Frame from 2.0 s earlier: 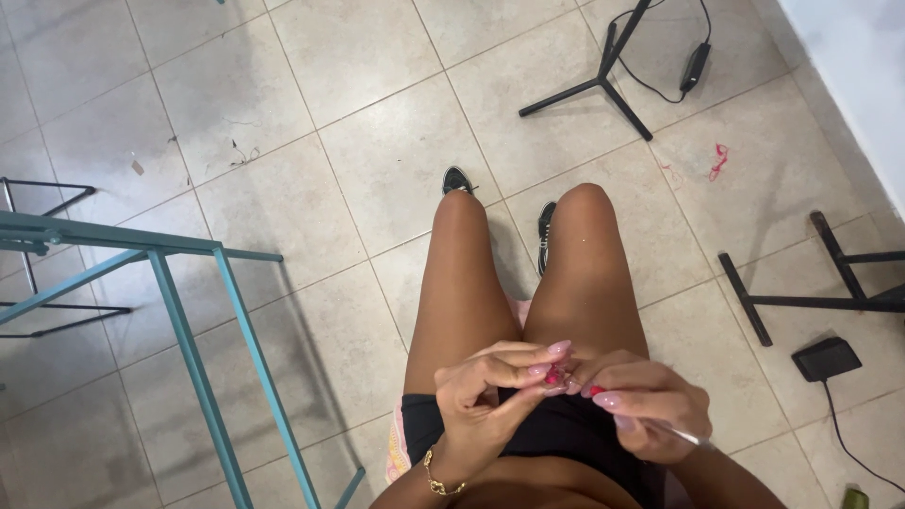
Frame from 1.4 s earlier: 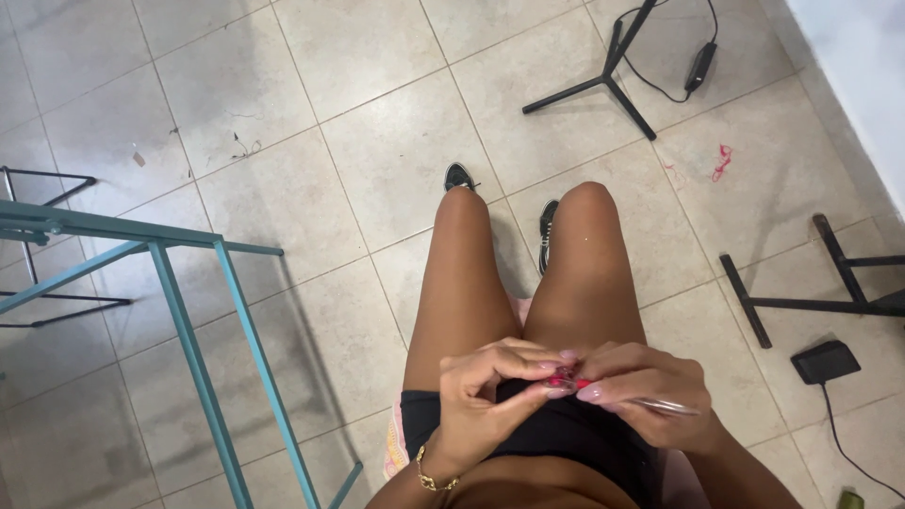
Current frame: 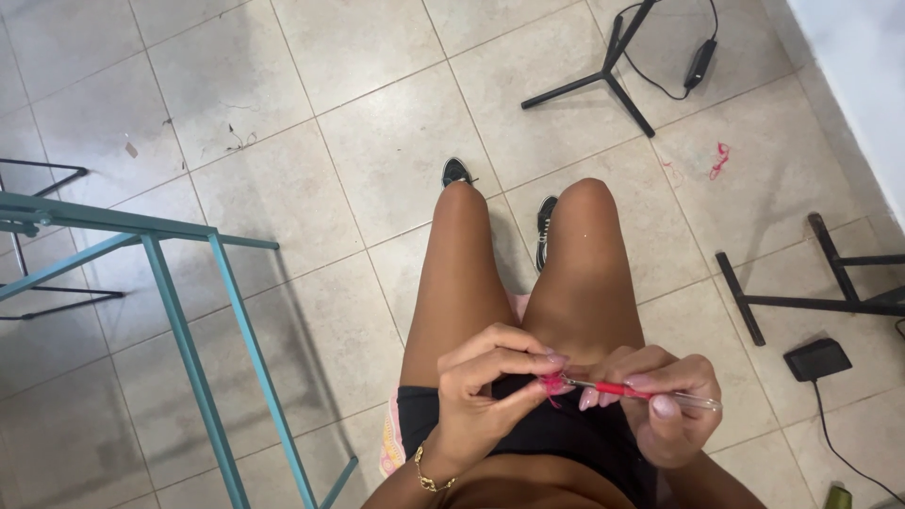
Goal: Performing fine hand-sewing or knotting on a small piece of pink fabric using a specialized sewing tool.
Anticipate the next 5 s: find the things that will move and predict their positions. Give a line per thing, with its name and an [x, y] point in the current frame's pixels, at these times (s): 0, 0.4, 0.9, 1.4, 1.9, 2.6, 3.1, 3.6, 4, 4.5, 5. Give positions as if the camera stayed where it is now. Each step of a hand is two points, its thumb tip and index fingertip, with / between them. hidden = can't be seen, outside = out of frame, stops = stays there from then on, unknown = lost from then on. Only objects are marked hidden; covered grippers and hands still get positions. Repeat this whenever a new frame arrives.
red and clear seam ripper: [636, 392] [633, 393] [622, 386] [645, 374] [648, 377] [658, 379] [657, 370] [656, 373] [639, 359] [646, 375] [655, 397]
small bobbin with pink thread: [553, 382] [551, 382] [561, 380] [559, 372] [562, 378] [562, 375] [565, 387] [563, 389] [563, 397] [570, 406] [569, 405]
left hand: [560, 376]/[558, 363] [562, 381]/[557, 362] [567, 373]/[567, 358] [557, 365]/[561, 348] [564, 379]/[571, 356] [574, 388]/[573, 359] [571, 388]/[581, 368] [574, 392]/[580, 373] [578, 406]/[582, 382] [584, 417]/[590, 389] [578, 404]/[589, 385]
right hand: [653, 397]/[635, 389] [648, 400]/[635, 391] [630, 385]/[617, 385] [659, 368]/[645, 369] [650, 374]/[630, 373] [670, 374]/[648, 378] [667, 359]/[652, 363] [664, 363]/[647, 369] [649, 340]/[633, 356] [657, 369]/[630, 369] [668, 392]/[645, 390]

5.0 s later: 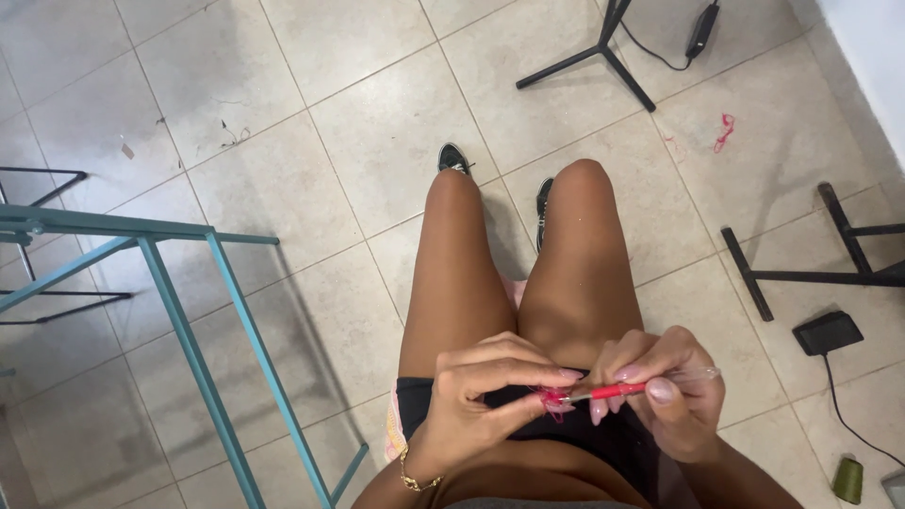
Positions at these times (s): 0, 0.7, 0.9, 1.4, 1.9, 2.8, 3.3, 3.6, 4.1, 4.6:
red and clear seam ripper: [641, 387] [658, 404] [657, 400] [644, 372] [627, 358] [625, 378] [623, 367] [622, 371] [591, 389] [656, 387]
small bobbin with pink thread: [553, 399] [554, 393] [553, 397] [552, 396] [551, 403] [548, 389] [541, 388] [541, 390] [540, 369] [542, 377]
left hand: [561, 398]/[573, 377] [564, 402]/[575, 376] [565, 405]/[574, 379] [573, 416]/[574, 384] [562, 418]/[572, 388] [561, 396]/[569, 369] [556, 392]/[559, 367] [560, 399]/[565, 373] [547, 366]/[541, 354] [556, 373]/[553, 352]
right hand: [654, 382]/[631, 380] [676, 404]/[645, 394] [677, 399]/[645, 394] [653, 359]/[634, 369] [639, 350]/[617, 356] [625, 378]/[606, 371] [629, 364]/[611, 365] [629, 367]/[608, 369] [577, 396]/[572, 385] [660, 390]/[633, 372]

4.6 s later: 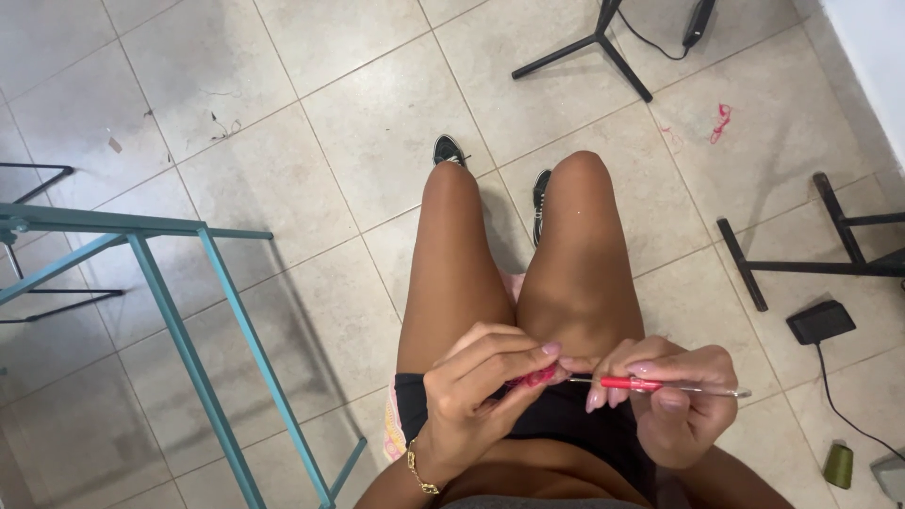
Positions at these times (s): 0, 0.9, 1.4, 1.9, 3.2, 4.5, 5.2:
red and clear seam ripper: [658, 386] [655, 403] [648, 387] [637, 400] [609, 396] [644, 396] [622, 384]
small bobbin with pink thread: [542, 376] [548, 373] [552, 383] [542, 393] [546, 388] [557, 387] [548, 378]
left hand: [555, 372]/[553, 351] [561, 373]/[557, 357] [575, 389]/[561, 362] [570, 415]/[556, 383] [564, 395]/[567, 365] [575, 400]/[571, 374] [565, 393]/[569, 367]
right hand: [661, 389]/[634, 371] [660, 408]/[622, 383] [659, 389]/[639, 375] [653, 407]/[637, 389] [613, 400]/[601, 384] [654, 410]/[641, 389] [633, 390]/[614, 374]

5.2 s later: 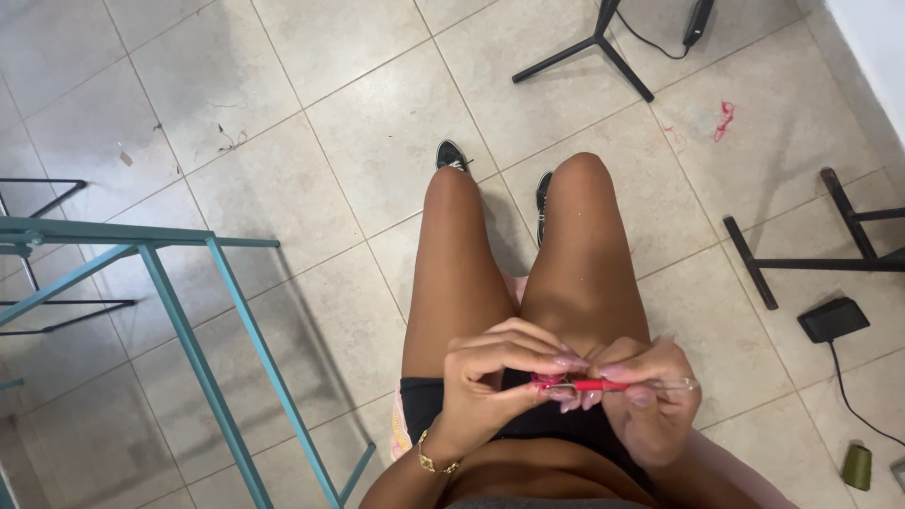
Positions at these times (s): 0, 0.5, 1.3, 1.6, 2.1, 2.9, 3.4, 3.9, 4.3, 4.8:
red and clear seam ripper: [622, 385] [640, 384] [580, 364] [586, 364] [586, 368] hidden hidden [632, 353] [619, 350] [604, 348]
small bobbin with pink thread: [547, 379] [538, 363] [538, 334] [534, 343] [519, 319] [552, 340] [537, 326] [540, 325] [532, 321] [526, 319]
left hand: [565, 394]/[568, 368] [549, 358]/[550, 342] [531, 331]/[537, 313] [547, 343]/[541, 325] [524, 327]/[521, 314] [557, 353]/[541, 304] [538, 331]/[539, 304] [547, 333]/[538, 311] [539, 334]/[532, 312] [525, 328]/[525, 309]
right hand: [633, 390]/[614, 374] [653, 389]/[624, 382] [554, 329]/[553, 324] [576, 320]/[564, 329] [559, 346]/[553, 347] [587, 327]/[574, 332] [588, 353]/[568, 361] [594, 343]/[586, 352] [614, 285]/[604, 292] [543, 322]/[542, 306]

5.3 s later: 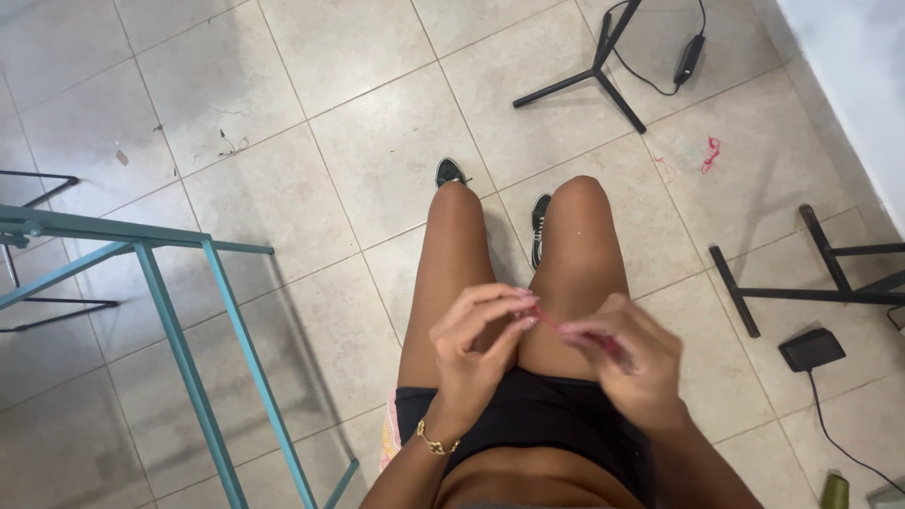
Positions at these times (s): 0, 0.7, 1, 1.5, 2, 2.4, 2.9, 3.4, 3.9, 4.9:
red and clear seam ripper: [614, 349] hidden hidden hidden [622, 344] [610, 327] hidden hidden hidden hidden
small bobbin with pink thread: [533, 311] [555, 333] [541, 330] [528, 325] [513, 291] [550, 311] [559, 326] [531, 311] [526, 312] [534, 303]
left hand: [534, 316]/[532, 301] [557, 347]/[553, 323] [545, 343]/[538, 321] [535, 335]/[525, 318] [520, 304]/[512, 290] [560, 329]/[541, 296] [562, 338]/[553, 317] [531, 320]/[525, 304] [530, 319]/[521, 303] [532, 316]/[535, 299]
right hand: [559, 334]/[563, 325] [634, 289]/[624, 293] [566, 324]/[559, 305] [562, 316]/[565, 325] [600, 342]/[604, 353] [559, 331]/[557, 290] [567, 309]/[569, 296] [679, 258]/[685, 262] [833, 189]/[835, 192] [550, 301]/[545, 297]

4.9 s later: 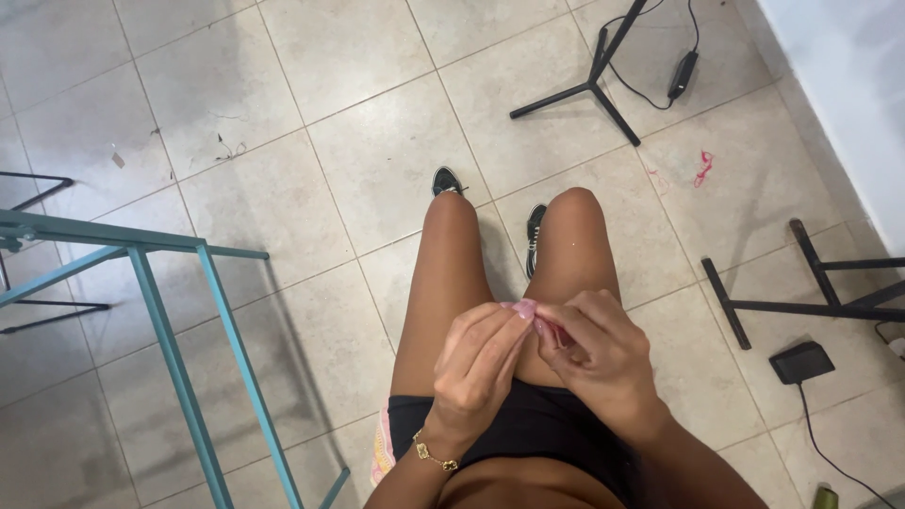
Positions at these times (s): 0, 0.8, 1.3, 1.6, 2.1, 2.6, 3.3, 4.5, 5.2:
small bobbin with pink thread: [527, 317] [524, 315] [527, 313] [528, 314] [515, 314] [506, 304] [514, 309] [521, 313] [512, 310]
left hand: [526, 329]/[529, 313] [523, 322]/[519, 312] [524, 321]/[523, 311] [525, 321]/[522, 310] [516, 320]/[508, 308] [512, 313]/[502, 299] [513, 315]/[507, 302] [522, 321]/[515, 307] [521, 320]/[510, 305]
right hand: [543, 313]/[538, 310] [623, 277]/[605, 266] [550, 307]/[550, 316] [541, 322]/[539, 323] [638, 257]/[633, 260] [558, 314]/[562, 294] [584, 286]/[581, 289] [590, 341]/[584, 346] [564, 323]/[570, 280]

